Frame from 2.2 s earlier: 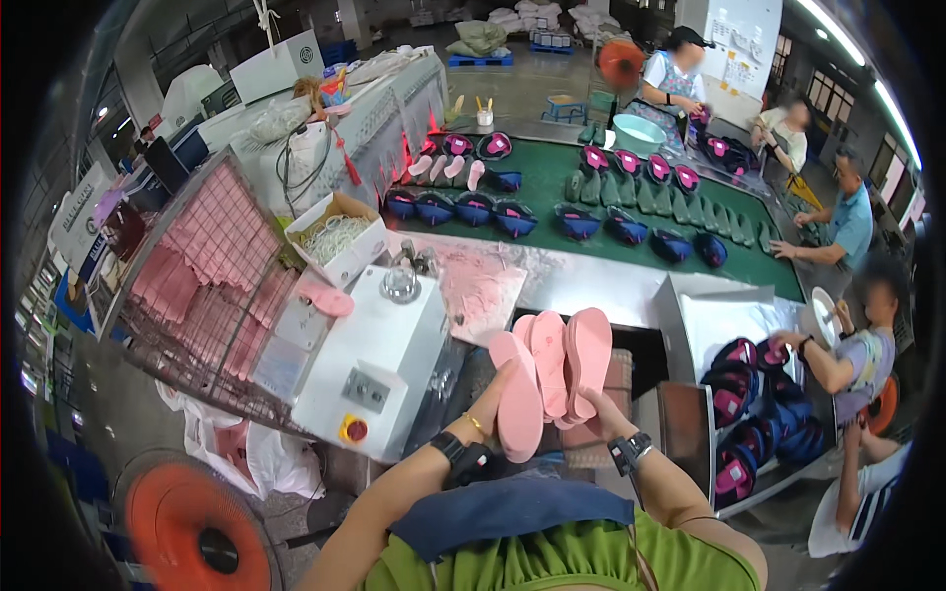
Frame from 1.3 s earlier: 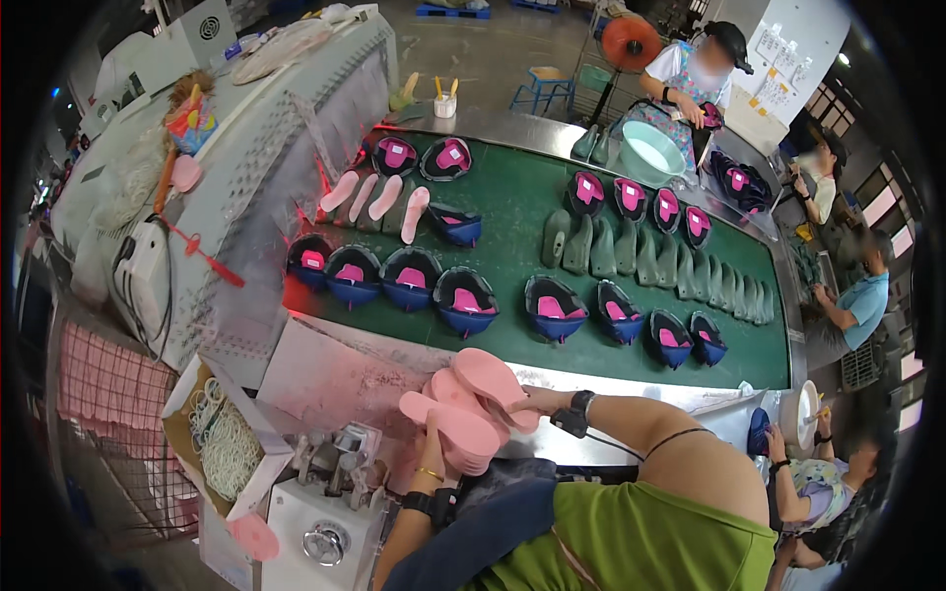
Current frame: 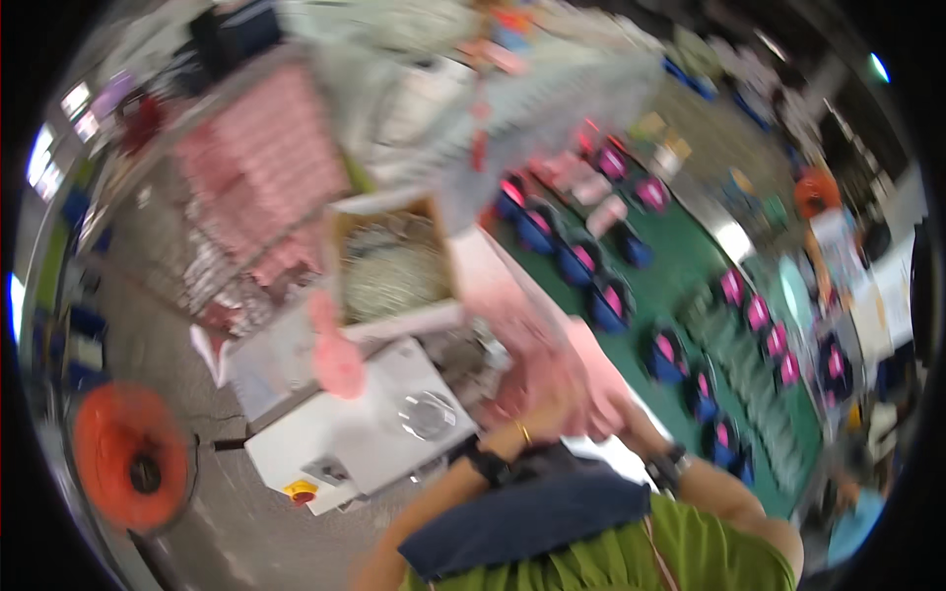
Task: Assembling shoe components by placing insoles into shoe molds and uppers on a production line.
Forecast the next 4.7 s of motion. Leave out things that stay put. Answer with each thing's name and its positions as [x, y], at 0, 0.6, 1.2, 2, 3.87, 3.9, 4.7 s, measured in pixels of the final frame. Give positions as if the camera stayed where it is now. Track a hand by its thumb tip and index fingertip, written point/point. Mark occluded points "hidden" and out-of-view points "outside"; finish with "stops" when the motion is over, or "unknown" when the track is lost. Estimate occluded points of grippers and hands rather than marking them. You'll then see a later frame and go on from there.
stack of pink insoles: [596, 377] [627, 401] [628, 411] [616, 418] [560, 480] [560, 482] [539, 477]
left hand: [569, 410]/[573, 400] [425, 482]/[431, 479] [430, 420]/[439, 416] [579, 386]/[586, 384] [565, 471]/[552, 458] [563, 473]/[550, 460] [557, 486]/[525, 459]
right hand: [618, 394]/[600, 401] [612, 423]/[644, 408] [612, 425]/[644, 412] [616, 431]/[627, 422] [575, 479]/[560, 450] [574, 480]/[559, 452] [553, 473]/[554, 441]

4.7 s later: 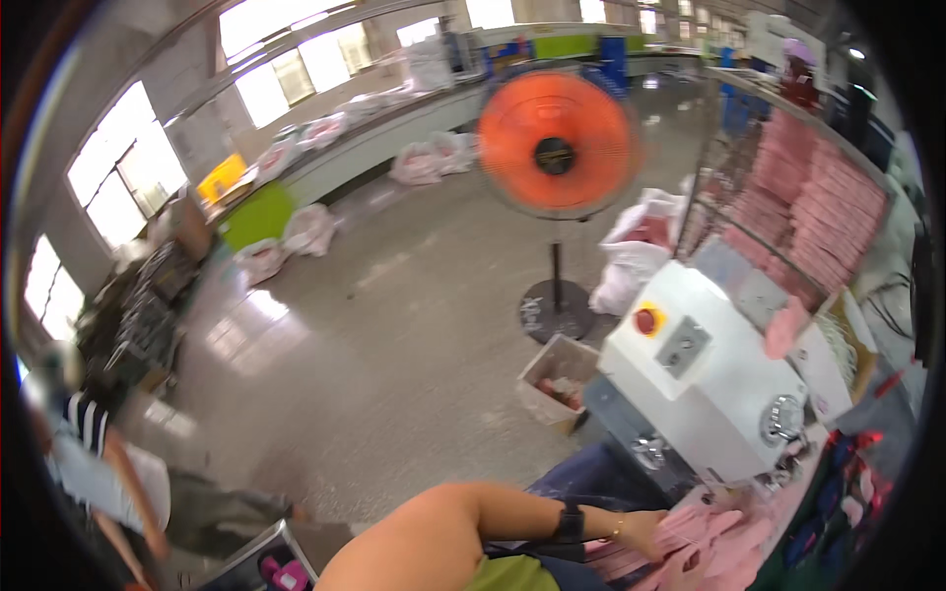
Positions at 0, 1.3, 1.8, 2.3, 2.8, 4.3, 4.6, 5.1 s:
stack of pink insoles: [665, 539] [647, 541] [658, 550] [650, 541] [641, 534] [599, 500] [642, 522] [660, 535]
pink insole: hidden hidden [705, 578] [699, 568] [702, 560] [799, 470] [828, 549] hidden
left hand: [657, 560]/[671, 524] [666, 533]/[666, 534] [676, 543]/[675, 544] [667, 532]/[667, 533] [658, 524]/[661, 530] [596, 501]/[605, 500] [654, 498]/[660, 517] [676, 517]/[671, 533]
right hand: [688, 546]/[714, 536] [696, 574]/[720, 566] [663, 578]/[692, 552] [652, 573]/[682, 545] [658, 569]/[681, 544] [741, 479]/[758, 464] [801, 536]/[798, 535] unknown

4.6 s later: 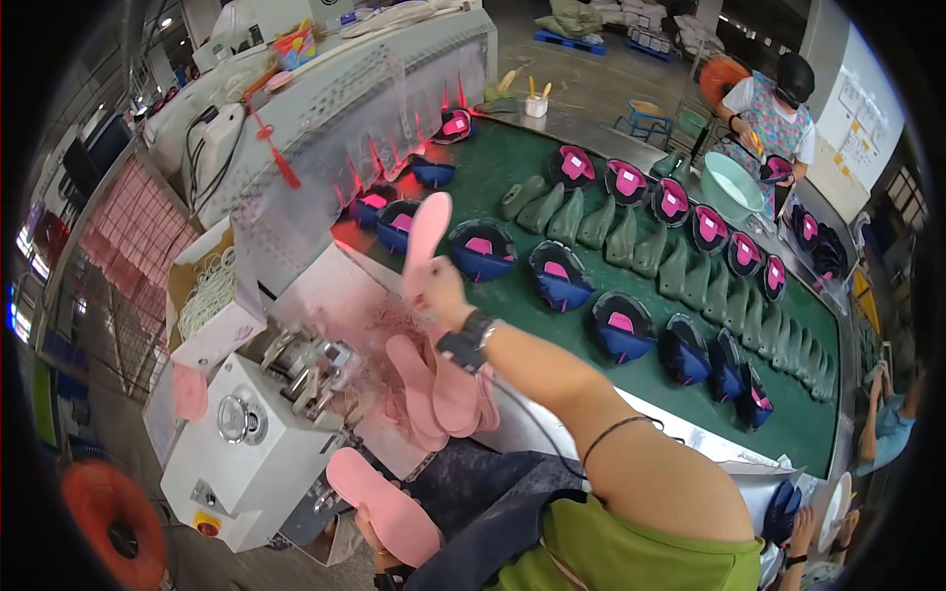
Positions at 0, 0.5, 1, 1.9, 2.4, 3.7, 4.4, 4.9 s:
stack of pink insoles: [383, 507] [397, 480] [409, 468] [418, 508] [414, 517] [414, 492] [427, 530] [414, 532]
pink insole: [424, 248] [560, 187] [521, 178] stops
pink insole: hidden hidden hidden [373, 323] [383, 278] [538, 189] stops
pink insole: hidden hidden hidden hidden hidden [430, 475] [361, 322] [375, 295]
left hand: [353, 506]/[378, 484] [373, 474]/[398, 461] [395, 473]/[403, 460] [410, 513]/[426, 491] [410, 520]/[421, 503] [412, 477]/[413, 463] [424, 532]/[436, 514] [407, 534]/[411, 519]
right hand: [422, 267]/[423, 269] [534, 207]/[538, 204] [417, 462]/[406, 446] [409, 324]/[411, 307] [402, 311]/[398, 301] [424, 455]/[418, 434] [402, 359]/[407, 334] [383, 319]/[388, 320]

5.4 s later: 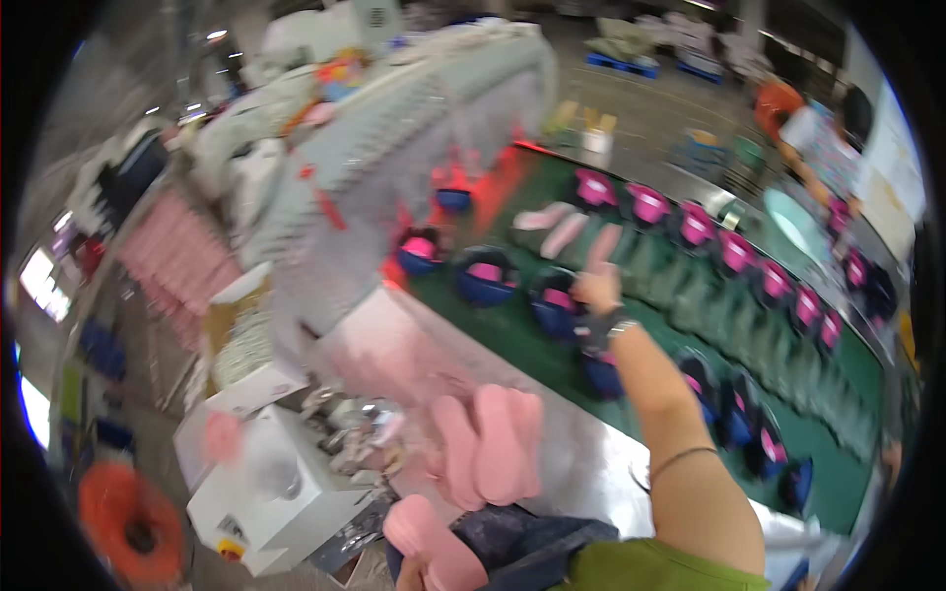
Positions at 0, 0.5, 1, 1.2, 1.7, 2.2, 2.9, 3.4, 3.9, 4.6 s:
stack of pink insoles: [433, 544] [432, 531] [433, 551] [431, 559] [431, 554] [443, 572] [436, 564] [455, 541] [449, 546] [440, 573]
pink insole: [602, 248] [593, 229] stops
pink insole: hidden hidden hidden hidden [441, 520] [387, 405] [412, 339] [642, 241] [596, 251] [596, 251]
pink insole: hidden hidden hidden hidden hidden hidden hidden hidden [457, 549] [395, 399]
left hand: [422, 550]/[440, 542] [434, 538]/[446, 532] [433, 547]/[430, 523] [425, 552]/[421, 528] [426, 550]/[435, 541] [443, 571]/[452, 556] [433, 563]/[438, 550] [436, 547]/[454, 541] [447, 545]/[451, 537] [436, 572]/[454, 560]
right hand: [590, 275]/[595, 278] [461, 431]/[455, 424] [439, 543]/[437, 514] [432, 546]/[432, 519] [449, 498]/[450, 480] [432, 423]/[443, 391] [431, 347]/[437, 350] [606, 271]/[615, 253] [467, 518]/[466, 510] [461, 414]/[458, 397]

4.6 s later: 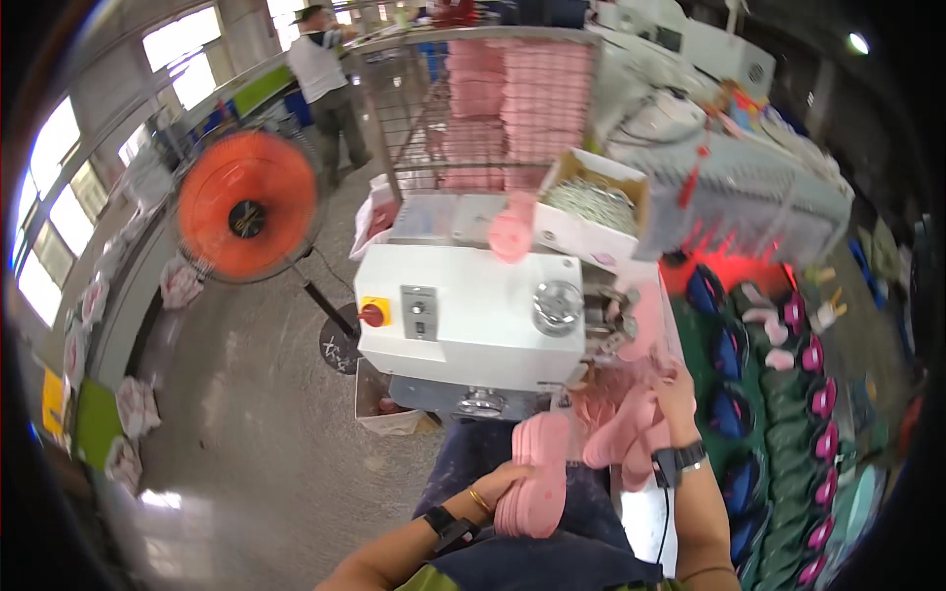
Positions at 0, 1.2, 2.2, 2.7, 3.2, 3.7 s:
pink insole: [645, 325] hidden [784, 394] [811, 351] stops
pink insole: hidden hidden hidden hidden [622, 469] [659, 372]
left hand: [537, 470]/[551, 472] [516, 470]/[550, 456] [538, 465]/[546, 464] [535, 457]/[541, 449] [551, 459]/[559, 453] [532, 490]/[544, 481]
right hand: [651, 374]/[657, 362] [767, 361]/[764, 367] [765, 398]/[765, 399] [713, 352]/[714, 343] [591, 450]/[599, 427] [640, 360]/[658, 347]

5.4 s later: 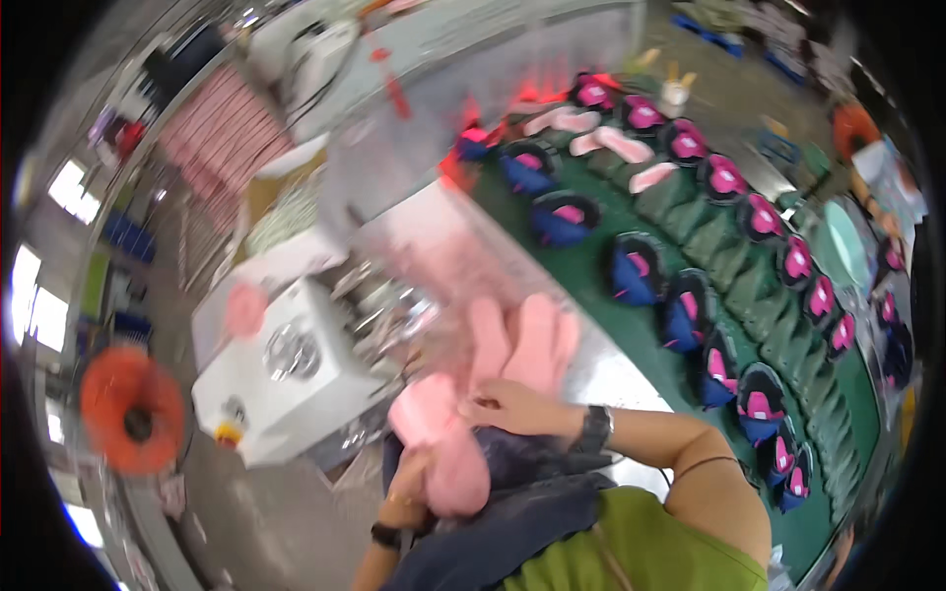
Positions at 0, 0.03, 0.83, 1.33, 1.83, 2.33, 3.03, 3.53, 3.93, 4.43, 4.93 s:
stack of pink insoles: [439, 445] [442, 444] [417, 486] [410, 483] [444, 453] [444, 458] [429, 503] [416, 500] [440, 475] [439, 478] [432, 519]
pink insole: hidden hidden [430, 296] [444, 248] [702, 194] [660, 175] stops
pink insole: hidden hidden hidden hidden hidden [473, 460] [431, 295] [415, 271] [669, 219] [684, 204] [684, 204]
left hand: [438, 465]/[443, 451] [442, 459]/[449, 447] [408, 482]/[420, 468] [401, 485]/[411, 467] [432, 455]/[447, 441] [447, 443]/[455, 430] [425, 502]/[443, 478] [411, 502]/[426, 484] [426, 479]/[435, 458] [430, 483]/[441, 465] [428, 511]/[451, 500]
right hand: [474, 386]/[475, 380] [469, 422]/[470, 417] [472, 291]/[482, 270] [444, 260]/[444, 268] [680, 211]/[687, 203] [459, 450]/[456, 428] [472, 328]/[485, 299] [427, 293]/[435, 299] [652, 230]/[662, 232] [530, 320]/[526, 314] [473, 351]/[478, 346]

